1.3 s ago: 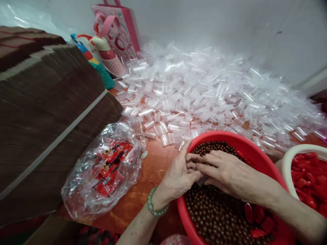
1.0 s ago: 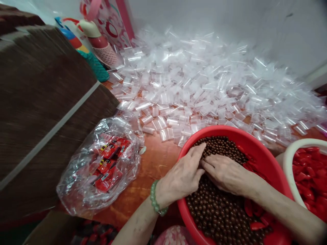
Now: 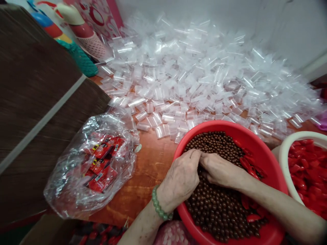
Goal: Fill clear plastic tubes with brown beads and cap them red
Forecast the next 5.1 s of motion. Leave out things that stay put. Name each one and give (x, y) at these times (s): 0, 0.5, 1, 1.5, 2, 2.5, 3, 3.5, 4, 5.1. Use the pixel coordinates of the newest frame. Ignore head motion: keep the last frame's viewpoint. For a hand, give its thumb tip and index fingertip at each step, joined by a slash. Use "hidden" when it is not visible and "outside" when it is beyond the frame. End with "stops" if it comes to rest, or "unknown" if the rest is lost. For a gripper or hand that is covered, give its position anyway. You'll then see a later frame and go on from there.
clear plastic tube: hidden (208, 165) (207, 164) (206, 166) (212, 162) (215, 159) (211, 162) stops
left hand: (192, 164)/(204, 161) (206, 173)/(207, 146) (199, 163)/(203, 144) (191, 154)/(196, 142) (219, 171)/(215, 147) (214, 166)/(216, 157) (218, 168)/(218, 163) (222, 171)/(218, 165) (221, 171)/(218, 164) (222, 177)/(217, 164)
right hand: (207, 170)/(195, 166) (208, 176)/(201, 164) (214, 167)/(204, 162) (203, 174)/(200, 166) (215, 169)/(207, 165) (217, 167)/(212, 155) (215, 168)/(207, 156) (215, 166)/(223, 165) (214, 168)/(209, 159) (223, 161)/(222, 159)

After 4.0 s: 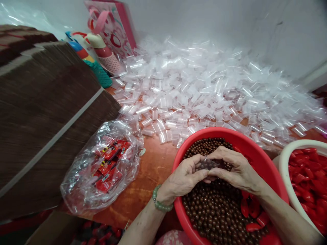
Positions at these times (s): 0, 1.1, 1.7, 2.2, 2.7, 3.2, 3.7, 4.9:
clear plastic tube: (208, 165) (206, 165) (206, 165) (206, 171) (205, 169) (202, 168) (201, 163) (203, 168)
red plastic cap: hidden hidden hidden (245, 180) (209, 161) (206, 161) (206, 157) (203, 155)
left hand: (216, 173)/(214, 167) (216, 178)/(213, 167) (213, 170)/(212, 166) (213, 175)/(214, 170) (215, 176)/(215, 172) (209, 170)/(210, 173) (205, 158)/(207, 159) (206, 160)/(206, 165)
right hand: (210, 170)/(206, 162) (218, 163)/(218, 163) (247, 188)/(244, 184) (243, 182)/(238, 175) (214, 164)/(204, 157) (210, 166)/(202, 163) (211, 165)/(202, 142) (194, 174)/(200, 144)

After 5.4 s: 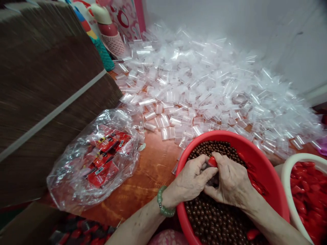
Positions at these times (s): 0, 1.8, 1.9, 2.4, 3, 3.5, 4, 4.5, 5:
clear plastic tube: hidden hidden hidden (163, 133) (198, 186) (212, 173) (210, 176) (208, 178) (205, 173)
left hand: (219, 169)/(215, 174) (108, 226)/(116, 215) (147, 179)/(153, 173) (165, 141)/(170, 140) (200, 203)/(193, 175) (168, 170)/(168, 155) (181, 173)/(189, 161) (180, 145)/(182, 139) (179, 155)/(185, 153)
right hand: (205, 176)/(211, 152) (216, 181)/(212, 167) (216, 176)/(213, 163) (202, 177)/(200, 164) (201, 196)/(195, 170) (209, 180)/(207, 164) (215, 177)/(205, 175) (204, 194)/(195, 172) (207, 177)/(202, 172)

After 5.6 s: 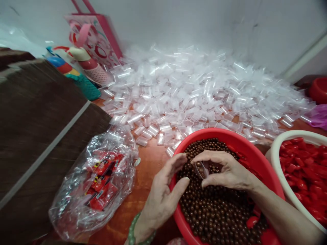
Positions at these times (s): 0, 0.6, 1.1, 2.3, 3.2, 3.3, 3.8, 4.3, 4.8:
clear plastic tube: (202, 169) (202, 166) (201, 168) (202, 169) (198, 167) (198, 169) (197, 167) stops
red plastic cap: hidden hidden hidden hidden (239, 164) (241, 164) (238, 158) (200, 153) (193, 157)
left hand: (186, 177)/(184, 156) (206, 172)/(206, 157) (210, 183)/(209, 160) (208, 176)/(213, 168) (205, 172)/(205, 168) (207, 174)/(207, 169) (206, 179)/(204, 159) (206, 176)/(207, 164) (203, 170)/(209, 161)
right hand: (200, 188)/(191, 165) (205, 172)/(196, 161) (208, 175)/(200, 157) (203, 176)/(208, 166) (241, 156)/(240, 157) (245, 161)/(244, 163) (236, 163)/(234, 157) (205, 156)/(205, 150) (198, 159)/(196, 157)

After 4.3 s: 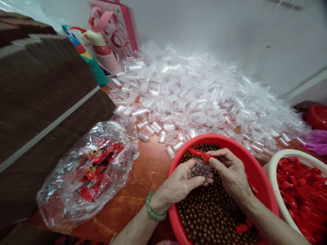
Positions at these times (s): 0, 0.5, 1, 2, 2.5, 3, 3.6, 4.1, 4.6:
clear plastic tube: (202, 169) (199, 170) (193, 168) (201, 177) (194, 170) (194, 171) (196, 173) (197, 183) hidden
red plastic cap: (205, 157) (198, 159) (195, 160) (207, 171) (197, 158) (196, 159) (194, 159) (193, 168) hidden
left hand: (212, 180)/(211, 168) (206, 174)/(213, 166) (201, 167)/(206, 168) (208, 174)/(213, 175) (200, 163)/(207, 158) (199, 164)/(206, 154) (199, 164)/(199, 149) (200, 176)/(196, 156) unknown
right hand: (210, 160)/(210, 155) (204, 162)/(201, 160) (199, 177)/(197, 161) (226, 177)/(213, 170) (193, 182)/(197, 151) (192, 176)/(198, 155) (191, 178)/(194, 152) (193, 190)/(191, 165) (197, 185)/(191, 168)

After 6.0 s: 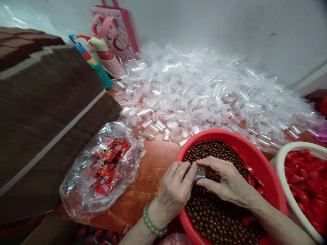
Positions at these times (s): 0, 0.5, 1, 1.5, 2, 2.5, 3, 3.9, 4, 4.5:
clear plastic tube: (201, 172) (202, 167) (202, 168) (202, 169) (213, 167) (211, 166) (212, 166) (212, 168) (212, 169) (207, 162)
left hand: (192, 177)/(197, 165) (200, 177)/(204, 165) (184, 172)/(194, 158) (182, 172)/(193, 155) (213, 173)/(212, 153) (216, 171)/(217, 158) (216, 171)/(216, 156) (218, 176)/(217, 168) (219, 176)/(216, 168) (213, 167)/(209, 161)
right hand: (199, 183)/(194, 166) (200, 177)/(196, 157) (211, 168)/(202, 167) (201, 183)/(190, 166) (219, 176)/(203, 156) (214, 173)/(204, 160) (214, 172)/(208, 159) (213, 178)/(219, 169) (215, 179)/(223, 169) (249, 170)/(244, 168)

